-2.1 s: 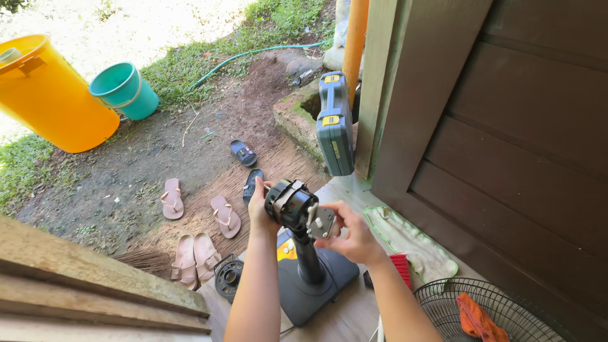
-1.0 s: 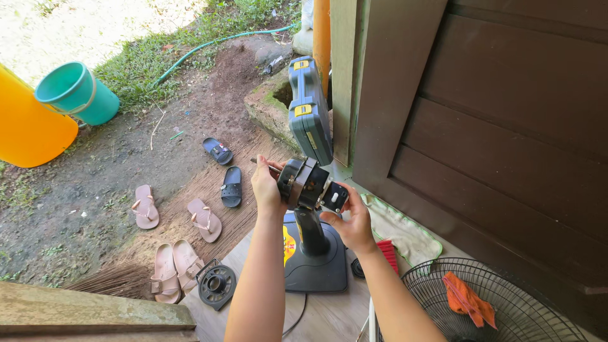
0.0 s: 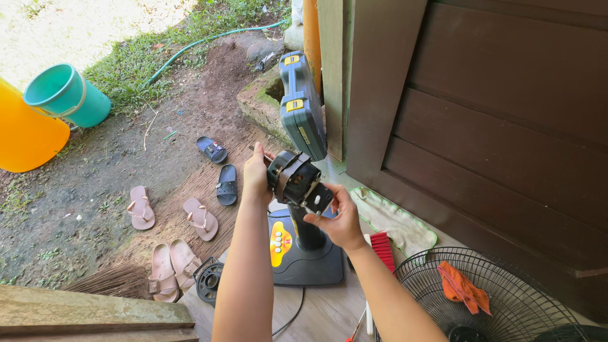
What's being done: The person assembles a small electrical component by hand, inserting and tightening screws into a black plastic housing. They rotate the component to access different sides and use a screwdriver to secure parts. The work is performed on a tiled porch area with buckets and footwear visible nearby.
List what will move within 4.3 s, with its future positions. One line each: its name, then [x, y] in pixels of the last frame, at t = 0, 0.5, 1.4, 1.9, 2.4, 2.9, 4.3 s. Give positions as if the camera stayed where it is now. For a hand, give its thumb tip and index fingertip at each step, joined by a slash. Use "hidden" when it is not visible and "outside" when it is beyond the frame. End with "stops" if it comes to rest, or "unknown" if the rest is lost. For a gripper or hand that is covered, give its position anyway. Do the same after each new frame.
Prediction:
black fan motor with metal shaft: [293, 177] [296, 171] [296, 174] [295, 173] [297, 176] [302, 179] [306, 184]
black and white plastic gearbox: [318, 199] [324, 186] [328, 183] [327, 182] [330, 185] [337, 191] [349, 190]
left hand: [256, 144]/[273, 157] [253, 143]/[274, 155] [253, 147]/[274, 158] [248, 150]/[270, 160] [254, 151]/[273, 162] [255, 153]/[276, 164] [252, 172]/[275, 177]
right hand: [304, 217]/[321, 187] [317, 200]/[323, 182] [319, 201]/[323, 183] [323, 198]/[325, 182] [321, 199]/[331, 188] [335, 212]/[330, 185] [347, 201]/[343, 179]

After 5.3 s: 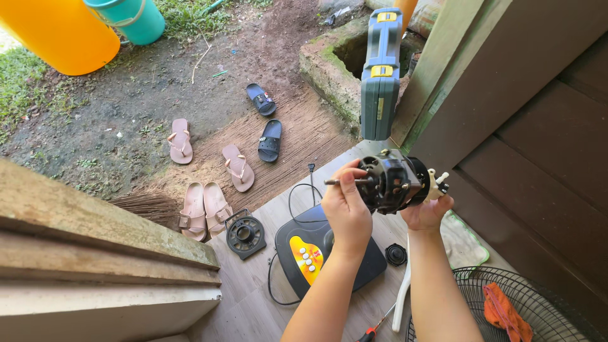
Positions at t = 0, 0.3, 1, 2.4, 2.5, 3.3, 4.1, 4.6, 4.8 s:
black fan motor with metal shaft: [391, 181] [399, 177] [422, 174] [417, 197] [399, 194] [370, 186] [372, 179] [368, 176] [362, 173]
black and white plastic gearbox: [436, 184] [441, 187] [453, 187] [447, 199] [435, 198] [415, 191] [407, 181] [406, 188] [405, 186]
left hand: [346, 172]/[362, 175] [351, 156]/[369, 165] [370, 149]/[387, 161] [360, 169]/[381, 182] [340, 164]/[364, 178] [311, 157]/[337, 170] [315, 170]/[338, 172] [310, 159]/[336, 168] [308, 149]/[335, 160]
right hand: [450, 197]/[417, 173] [456, 194]/[430, 174] [465, 196]/[434, 168] [466, 209]/[422, 182] [454, 207]/[413, 183] [436, 205]/[405, 178] [398, 201]/[407, 167] [397, 214]/[402, 173] [398, 211]/[401, 175]

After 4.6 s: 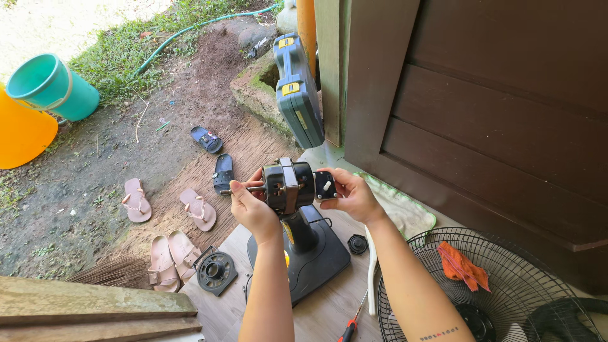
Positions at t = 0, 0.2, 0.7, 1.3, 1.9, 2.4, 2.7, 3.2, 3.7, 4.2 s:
black fan motor with metal shaft: [288, 185] [284, 184] [272, 179] [283, 184] [279, 178] [290, 168] [292, 167] [292, 167] [289, 168] [270, 176]
black and white plastic gearbox: [324, 185] [321, 184] [312, 185] [320, 187] [319, 187] [329, 178] [330, 176] [330, 178] [326, 181] [299, 202]
left hand: [231, 185]/[259, 186] [229, 177]/[258, 180] [223, 165]/[246, 171] [228, 176]/[256, 179] [227, 168]/[253, 174] [242, 148]/[266, 156] [244, 149]/[268, 156] [244, 150]/[267, 157] [242, 151]/[263, 158] [232, 145]/[251, 154]
right hand: [322, 210]/[318, 174] [320, 207]/[318, 176] [308, 206]/[311, 172] [315, 210]/[315, 176] [313, 209]/[319, 174] [325, 199]/[328, 167] [326, 195]/[326, 170] [324, 200]/[329, 168] [318, 201]/[328, 167] [287, 221]/[310, 190]

